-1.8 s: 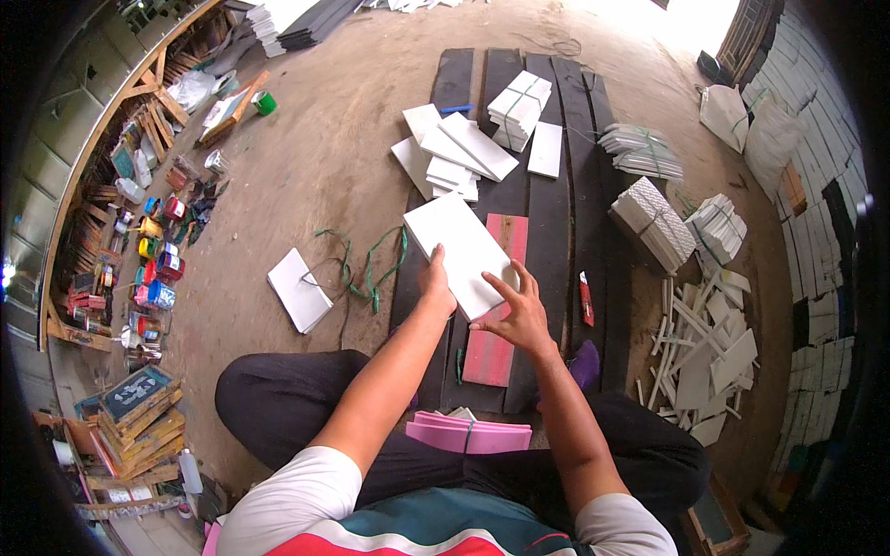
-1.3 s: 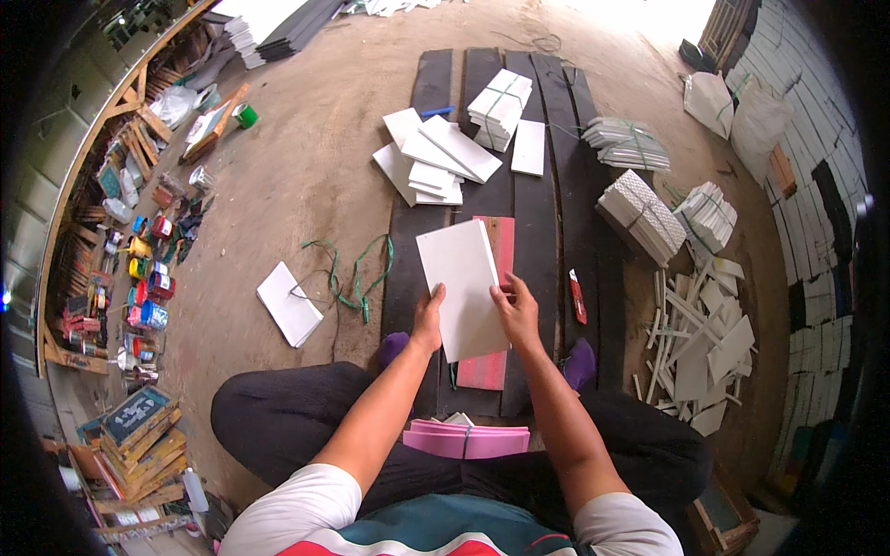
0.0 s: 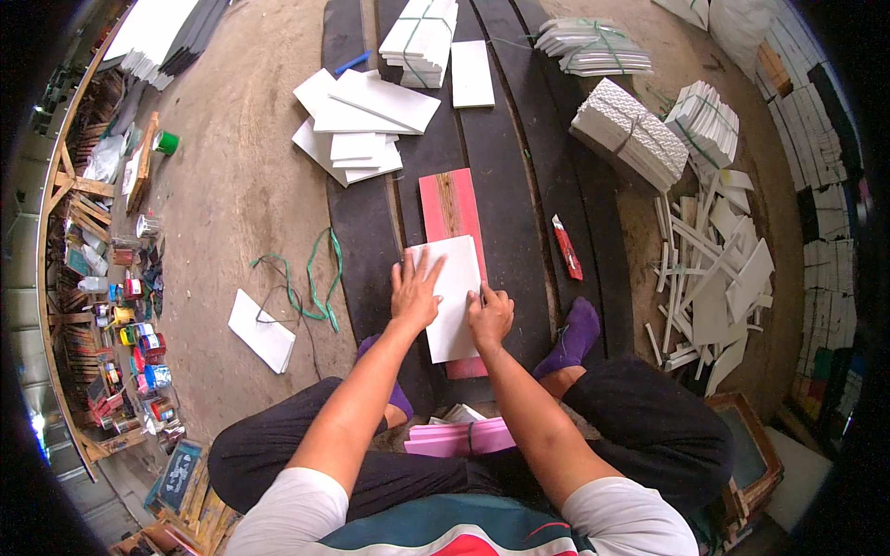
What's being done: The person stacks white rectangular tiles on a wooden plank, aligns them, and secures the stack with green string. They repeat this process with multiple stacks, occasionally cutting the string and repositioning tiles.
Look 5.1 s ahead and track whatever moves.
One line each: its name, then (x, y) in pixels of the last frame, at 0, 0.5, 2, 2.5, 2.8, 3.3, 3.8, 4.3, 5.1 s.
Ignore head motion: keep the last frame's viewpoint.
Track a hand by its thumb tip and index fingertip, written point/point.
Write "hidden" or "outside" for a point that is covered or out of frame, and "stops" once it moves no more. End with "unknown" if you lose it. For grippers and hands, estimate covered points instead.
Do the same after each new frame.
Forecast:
white rectangular tile: (448, 297) (454, 300) (578, 249) (537, 264) (476, 299) (458, 301) stops
white rectangular tile: hidden hidden (456, 297) (454, 296) (437, 297) hidden hidden hidden hidden
left hand: (438, 297)/(438, 258) (457, 326)/(462, 263) (425, 300)/(428, 297) (427, 307)/(421, 295) (431, 308)/(426, 296) (431, 307)/(429, 297) (428, 310)/(431, 299) (430, 311)/(432, 300) (439, 312)/(433, 301)
right hand: (473, 295)/(484, 285) (525, 270)/(537, 266) (595, 263)/(601, 259) (549, 273)/(572, 252) (484, 303)/(507, 272) (469, 307)/(491, 280) stops

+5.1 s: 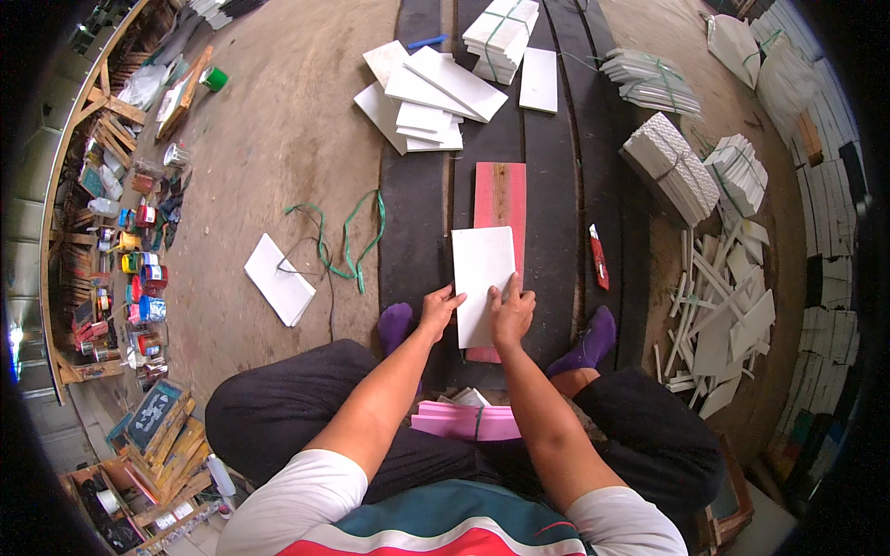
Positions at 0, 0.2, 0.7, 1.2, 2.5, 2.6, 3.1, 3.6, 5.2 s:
white rectangular tile: (484, 286) (484, 283) (485, 274) (488, 275) stops
red utility knife: (598, 257) (598, 257) (598, 257) (598, 257) (598, 257) (598, 257) (598, 257) (604, 242) (539, 230)
left hand: (468, 294)/(461, 283) (468, 291)/(458, 280) (467, 283)/(455, 270) (467, 283)/(454, 263) (471, 275)/(460, 254) (470, 275)/(458, 254) (472, 277)/(495, 251) (487, 308)/(505, 255) (482, 312)/(500, 253)
right hand: (494, 291)/(517, 275) (495, 290)/(516, 273) (502, 306)/(519, 292) (504, 307)/(521, 293) (505, 302)/(521, 290) (503, 303)/(520, 289) (501, 304)/(517, 290) (568, 267)/(591, 263) (511, 253)/(526, 230)

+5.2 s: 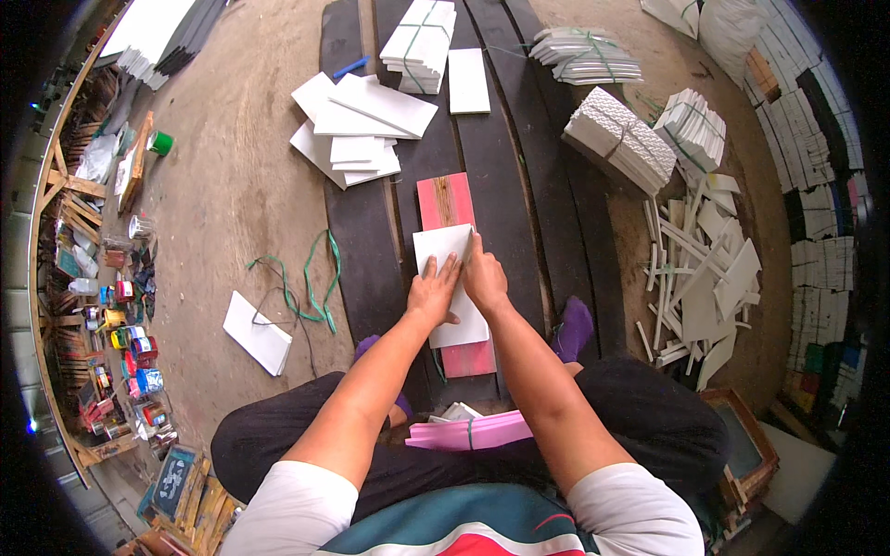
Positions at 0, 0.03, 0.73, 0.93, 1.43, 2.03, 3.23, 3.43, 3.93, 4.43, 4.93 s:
red utility knife: (476, 243) (476, 247) (489, 326) (490, 341) (490, 350) (502, 326) (478, 255) (483, 287) (491, 350) (500, 311) (479, 237)
right hand: (468, 261)/(479, 235) (469, 264)/(480, 239) (486, 345)/(493, 315) (487, 360)/(495, 329) (486, 369)/(495, 339) (501, 349)/(504, 316) (474, 274)/(481, 248) (481, 304)/(486, 278) (489, 367)/(495, 336) (503, 338)/(503, 305) (472, 260)/(481, 226)

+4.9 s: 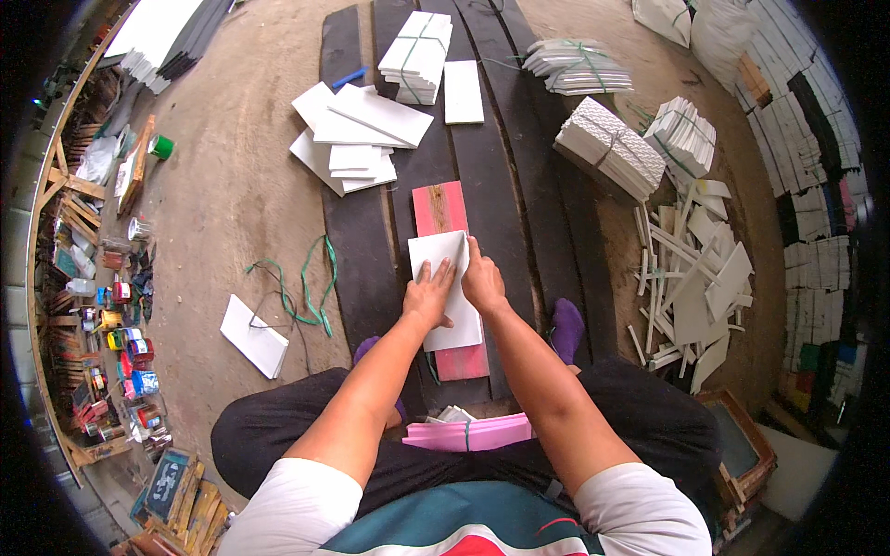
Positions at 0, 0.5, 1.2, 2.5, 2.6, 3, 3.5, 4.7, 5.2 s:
red utility knife: (473, 246) (469, 243) (480, 324) (473, 244) (470, 243) (469, 242) (479, 310) (479, 252) (472, 244)
right hand: (466, 268)/(475, 236) (463, 262)/(472, 239) (479, 342)/(485, 320) (470, 265)/(476, 235) (470, 265)/(475, 236) (464, 262)/(473, 239) (478, 330)/(483, 304) (486, 280)/(485, 248) (471, 265)/(474, 235)

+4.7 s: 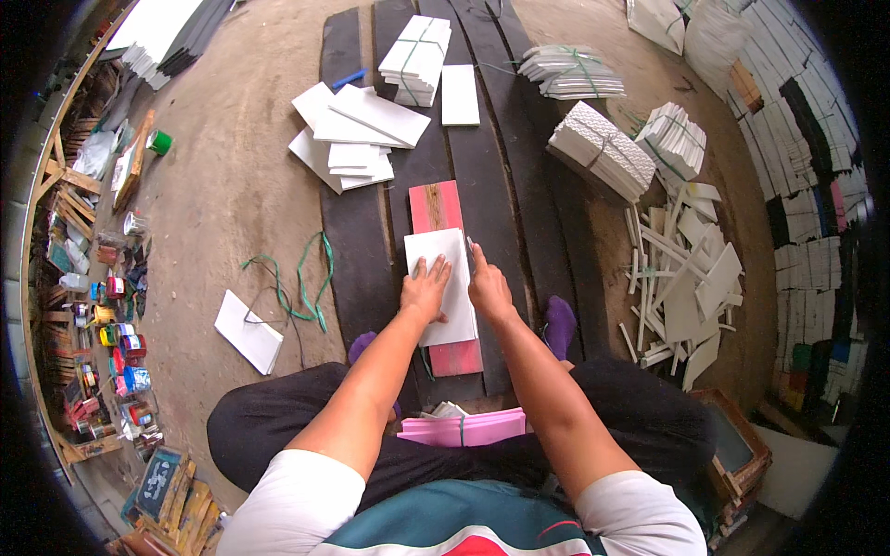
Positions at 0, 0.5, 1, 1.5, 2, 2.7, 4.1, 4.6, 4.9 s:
red utility knife: (473, 250) (465, 241) (467, 277) (478, 327) (466, 239) (469, 273) (517, 273) stops
thin white offcut strip: hidden hidden hidden hidden hidden hidden (496, 256) (495, 286) (493, 305)
left hand: (443, 323)/(448, 262) (442, 324)/(448, 263) (441, 321)/(448, 263) (442, 320)/(448, 261) (442, 324)/(449, 263) (444, 323)/(449, 262) (444, 319)/(410, 285) (443, 322)/(412, 290) (443, 326)/(412, 292)
right hand: (480, 277)/(479, 246) (465, 262)/(468, 234) (469, 296)/(472, 272) (483, 342)/(482, 316) (470, 262)/(470, 233) (470, 295)/(472, 267) (520, 286)/(522, 287) (476, 242)/(483, 234) (467, 234)/(463, 236)

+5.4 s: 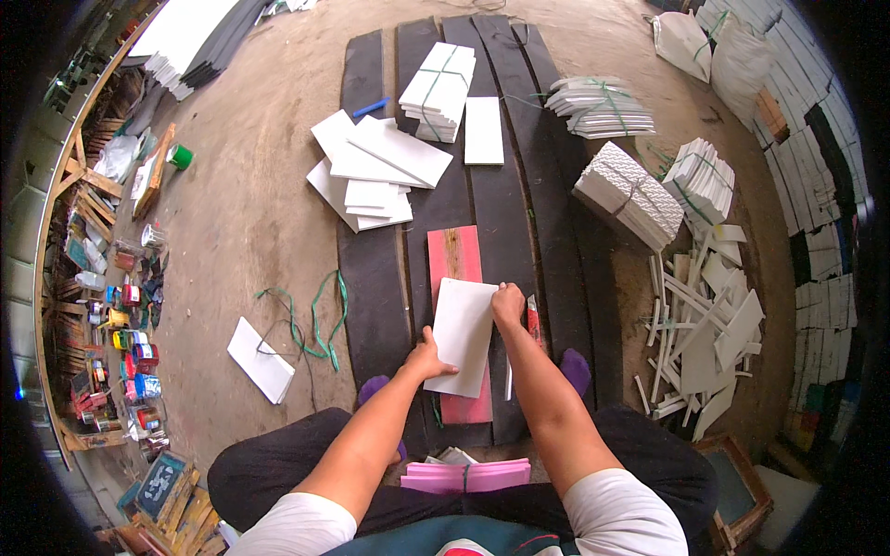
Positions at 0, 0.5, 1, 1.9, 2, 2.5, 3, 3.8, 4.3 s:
white rectangular tile: (462, 335) (462, 336) (461, 336) (447, 316) (445, 313) (418, 330) (440, 323) (433, 319) (402, 310)
white rectangular tile: hidden hidden hidden (394, 314) (385, 321) (286, 346) (257, 356) stops
thin white offcut strip: (509, 378) (517, 329) (524, 292) hidden hidden hidden hidden hidden hidden
left hand: (457, 371)/(428, 331) (458, 371)/(427, 328) (457, 365)/(426, 338) (393, 334)/(403, 335) (377, 336)/(384, 337) (292, 360)/(288, 357) (286, 357)/(267, 362) (351, 353)/(327, 344) (388, 332)/(392, 332)
right hand: (501, 281)/(502, 290) (534, 251)/(532, 256) (499, 319)/(518, 321) (457, 334)/(478, 320) (458, 327)/(477, 313) (436, 335)/(456, 315) (461, 327)/(481, 311) (460, 321)/(466, 304) (432, 314)/(439, 295)

